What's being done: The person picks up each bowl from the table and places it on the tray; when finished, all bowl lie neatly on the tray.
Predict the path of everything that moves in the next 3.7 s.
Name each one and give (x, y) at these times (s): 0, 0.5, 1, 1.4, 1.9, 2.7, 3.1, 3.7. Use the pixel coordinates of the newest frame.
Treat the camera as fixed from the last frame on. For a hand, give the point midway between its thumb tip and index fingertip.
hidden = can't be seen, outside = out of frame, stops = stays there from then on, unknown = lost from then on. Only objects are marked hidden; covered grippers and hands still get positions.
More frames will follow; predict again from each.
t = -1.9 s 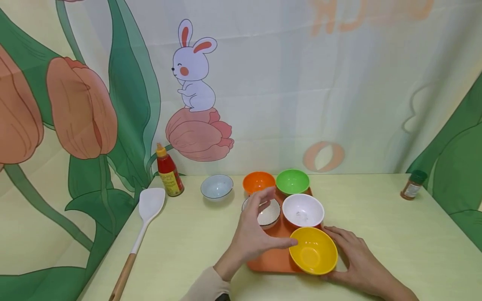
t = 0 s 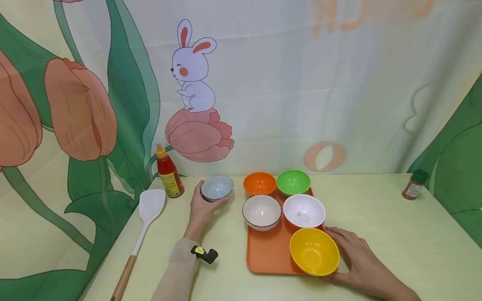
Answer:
light blue ceramic bowl: (217, 189) (217, 189) (216, 186) (219, 182) (234, 195) (255, 244) (262, 249) (262, 251)
left hand: (217, 186) (217, 186) (216, 184) (219, 180) (233, 192) (254, 235) (259, 241) (258, 241)

